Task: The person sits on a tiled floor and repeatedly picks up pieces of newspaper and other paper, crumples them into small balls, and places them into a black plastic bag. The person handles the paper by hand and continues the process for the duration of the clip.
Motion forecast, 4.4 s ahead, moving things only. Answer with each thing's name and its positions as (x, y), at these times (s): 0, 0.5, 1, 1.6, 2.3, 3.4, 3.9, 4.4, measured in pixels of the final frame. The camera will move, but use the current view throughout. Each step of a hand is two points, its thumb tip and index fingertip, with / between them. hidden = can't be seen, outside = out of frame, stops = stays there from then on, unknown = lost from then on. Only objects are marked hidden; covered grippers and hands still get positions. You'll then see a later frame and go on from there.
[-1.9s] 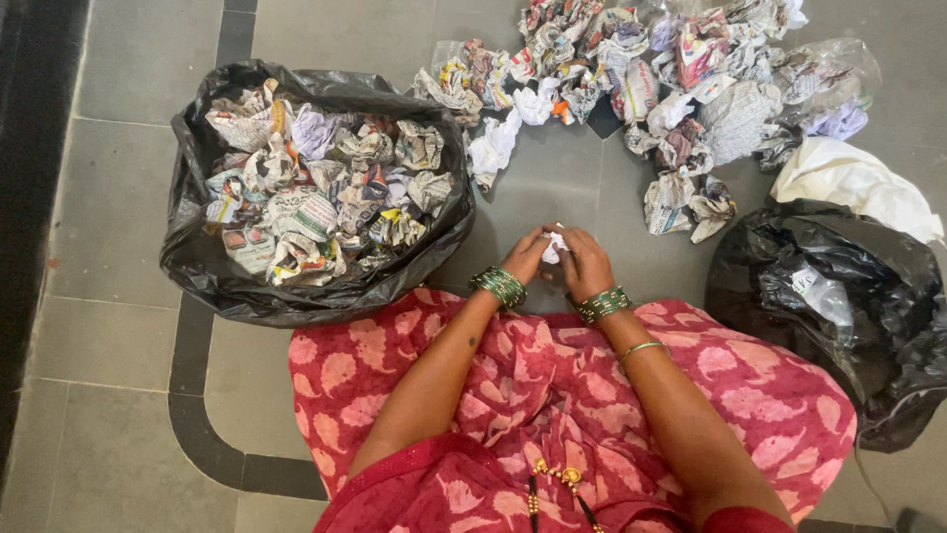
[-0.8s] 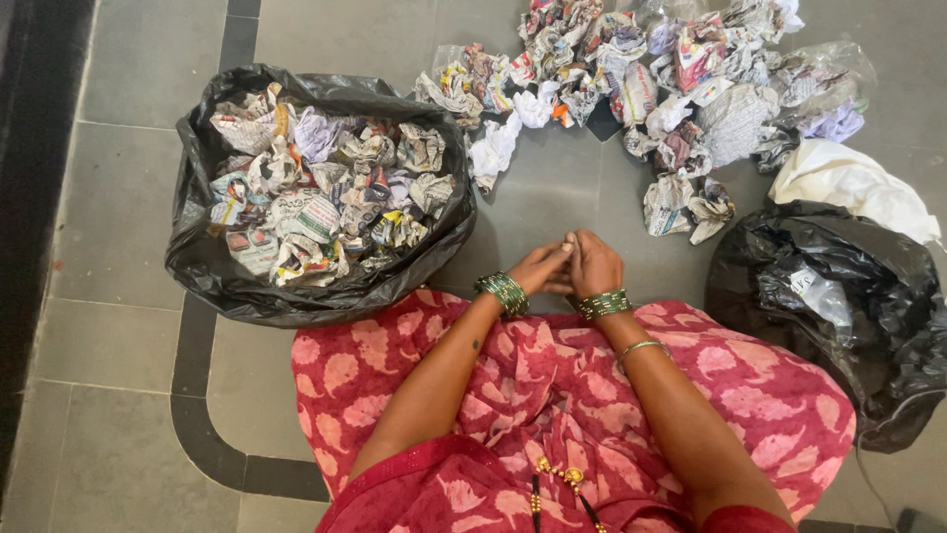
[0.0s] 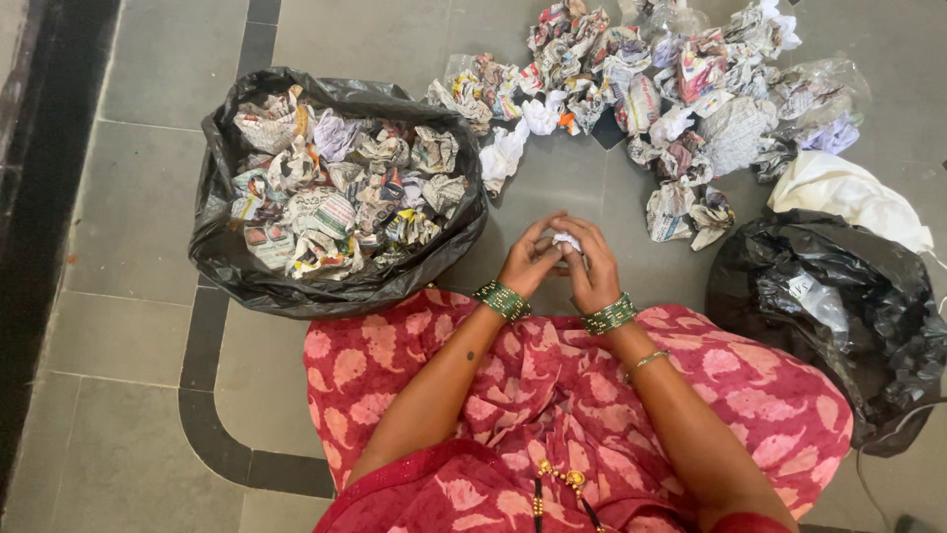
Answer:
crumpled white paper: (565, 243) (478, 190) (364, 220) stops
crumpled white paper: (503, 151) (503, 151) (503, 151) (503, 151) (521, 160) (578, 217) (558, 235) (562, 230)
left hand: (562, 247)/(563, 216) (479, 240)/(479, 210) (462, 230)/(461, 203) (550, 243)/(543, 212) (522, 180)/(509, 157) (551, 246)/(555, 239) (554, 247)/(554, 256) (558, 233)/(551, 228)
right hand: (569, 245)/(560, 226) (470, 198)/(466, 170) (486, 210)/(471, 177) (551, 283)/(542, 239) (554, 286)/(545, 237) (555, 250)/(561, 226) (573, 254)/(576, 236) (562, 250)/(558, 242)

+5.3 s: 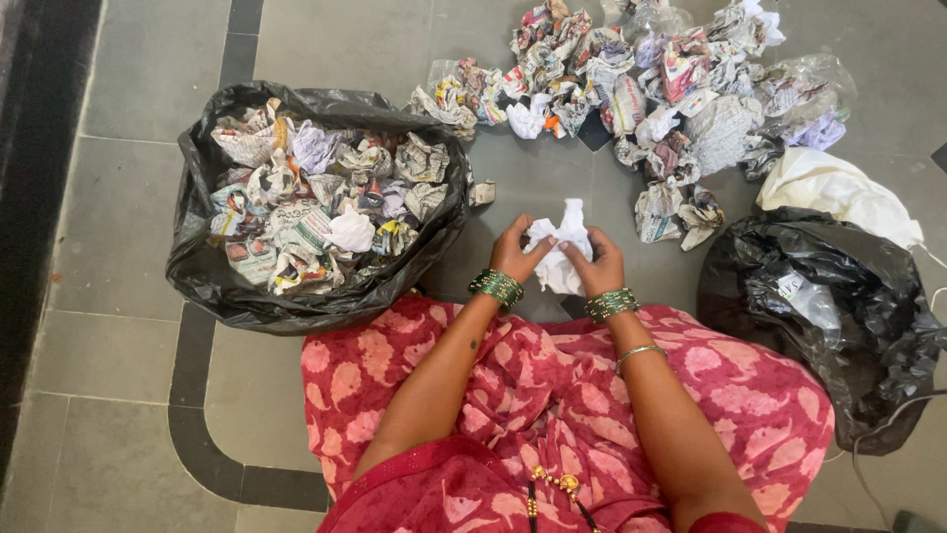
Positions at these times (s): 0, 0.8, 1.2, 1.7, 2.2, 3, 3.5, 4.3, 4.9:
crumpled white paper: (559, 249) (556, 244) (562, 242) (553, 238) (532, 240) (555, 248) (562, 240) (565, 242) hidden
left hand: (554, 240)/(540, 227) (513, 211)/(507, 204) (519, 210)/(507, 205) (505, 206)/(498, 202) (520, 227)/(528, 211) (549, 242)/(552, 226) (552, 241)/(556, 230) (554, 243)/(559, 230) (568, 251)/(571, 232)
right hand: (566, 242)/(572, 231) (600, 236)/(599, 220) (621, 219)/(611, 226) (571, 249)/(597, 207) (524, 288)/(524, 236) (556, 251)/(562, 227) (562, 251)/(558, 229) (568, 243)/(565, 234) (579, 234)/(568, 249)

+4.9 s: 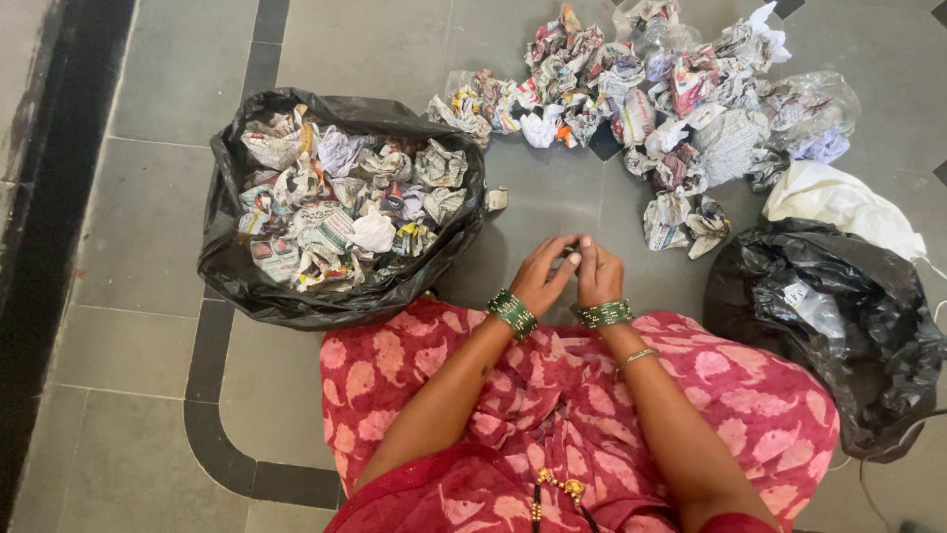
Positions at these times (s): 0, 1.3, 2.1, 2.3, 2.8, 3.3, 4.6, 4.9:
crumpled white paper: (540, 126) (540, 126) (556, 208) (569, 231) (576, 244) (569, 259) (584, 247) (571, 249)
left hand: (576, 256)/(579, 238) (551, 242)/(548, 211) (555, 234)/(541, 215) (558, 239)/(558, 232) (566, 243)/(568, 250) (556, 237)/(557, 245) (572, 246)/(558, 216) (558, 240)/(554, 225)
right hand: (587, 240)/(575, 255) (537, 178)/(532, 148) (562, 271)/(557, 234) (569, 285)/(569, 254) (565, 260)/(579, 247) (576, 251)/(589, 244) (608, 233)/(608, 249) (586, 245)/(592, 236)

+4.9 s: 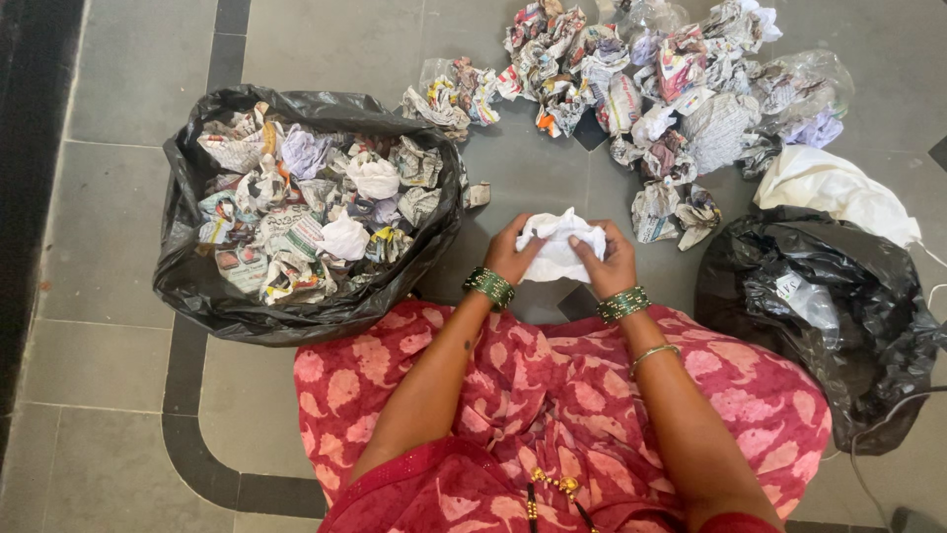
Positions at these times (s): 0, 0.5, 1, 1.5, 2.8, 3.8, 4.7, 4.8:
crumpled white paper: (559, 246) (560, 238) (562, 248) (537, 243) (563, 249) (557, 244) stops
left hand: (546, 236)/(541, 221) (507, 212)/(512, 208) (546, 232)/(548, 211) (532, 239)/(532, 204) (541, 240)/(556, 226) (548, 234)/(559, 233) (552, 244)/(561, 241) (560, 253)/(563, 243)
right hand: (574, 241)/(580, 232) (626, 221)/(610, 233) (569, 257)/(571, 221) (531, 283)/(544, 221) (580, 245)/(574, 227) (566, 255)/(553, 228) (568, 247)/(562, 239) (568, 246)/(563, 238)

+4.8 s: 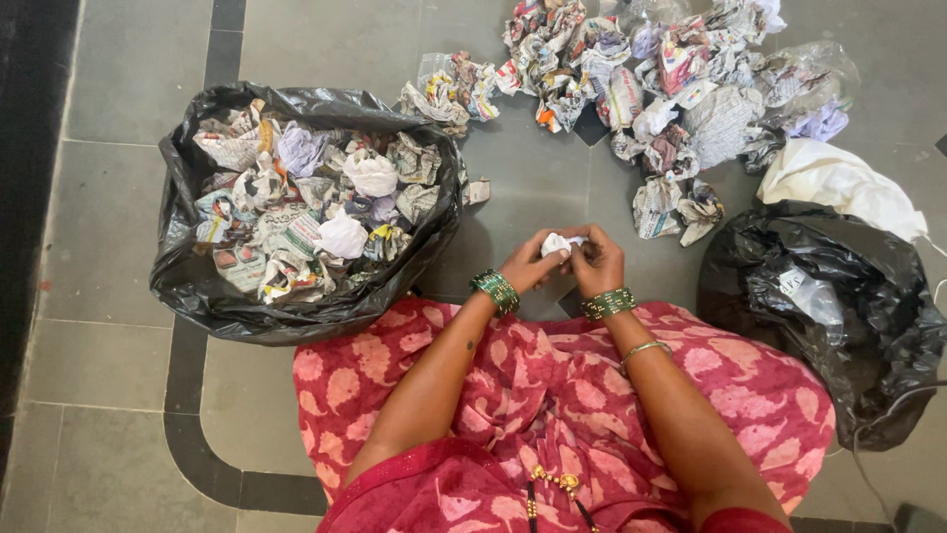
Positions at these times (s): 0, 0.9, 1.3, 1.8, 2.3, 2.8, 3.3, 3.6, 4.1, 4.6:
left hand: (561, 250)/(565, 240) (555, 234)/(539, 237) (551, 231)/(548, 236) (562, 241)/(556, 241) (552, 228)/(553, 238) (558, 234)/(554, 212) (560, 246)/(548, 203) (564, 241)/(551, 206) (562, 238)/(557, 213) (577, 254)/(572, 228)
right hand: (569, 243)/(565, 235) (554, 250)/(556, 243) (557, 241)/(574, 223) (572, 233)/(567, 227) (551, 249)/(557, 221) (554, 250)/(553, 228) (552, 258)/(546, 227) (562, 245)/(561, 222) (558, 254)/(558, 228) (572, 236)/(570, 251)

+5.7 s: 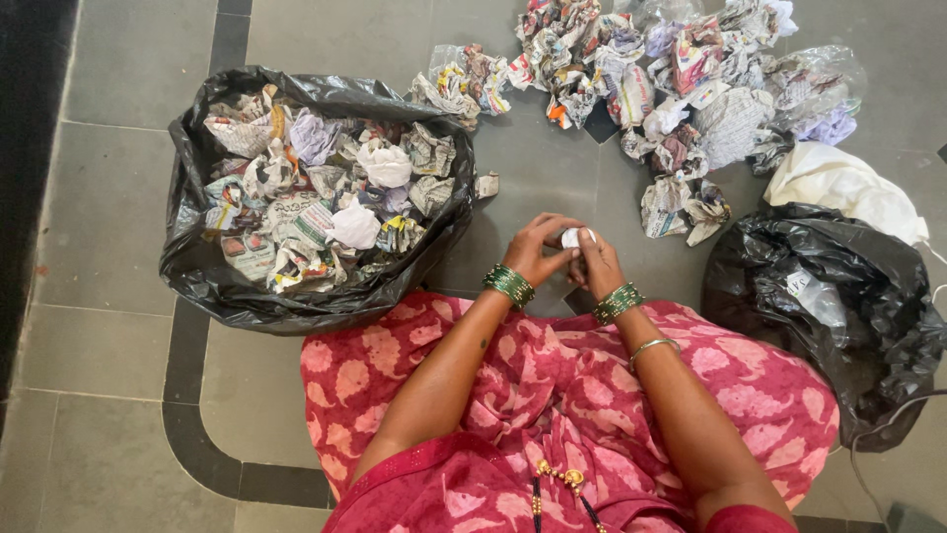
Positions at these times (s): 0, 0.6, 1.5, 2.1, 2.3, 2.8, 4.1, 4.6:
crumpled white paper: (576, 238) (578, 230) (298, 177) stops
crumpled newspaper with yellow print: (445, 90) (445, 90) (445, 90) (445, 90) (445, 90) (445, 90) (540, 146) (535, 161)
crumpled newspaper with reddish print: (485, 76) (485, 76) (485, 76) (485, 76) (485, 76) (485, 76) (573, 112) (608, 115)
left hand: (576, 252)/(579, 222) (572, 240)/(576, 210) (402, 156)/(349, 117) (455, 170)/(443, 138) (539, 193)/(525, 147) (528, 192)/(502, 166) (519, 197)/(499, 177) (520, 197)/(500, 178)
right hand: (587, 230)/(570, 247) (581, 234)/(588, 221) (399, 224)/(374, 167) (454, 172)/(442, 145) (519, 161)/(511, 136) (524, 158)/(513, 120) (531, 169)/(531, 130) (562, 146)/(558, 116)

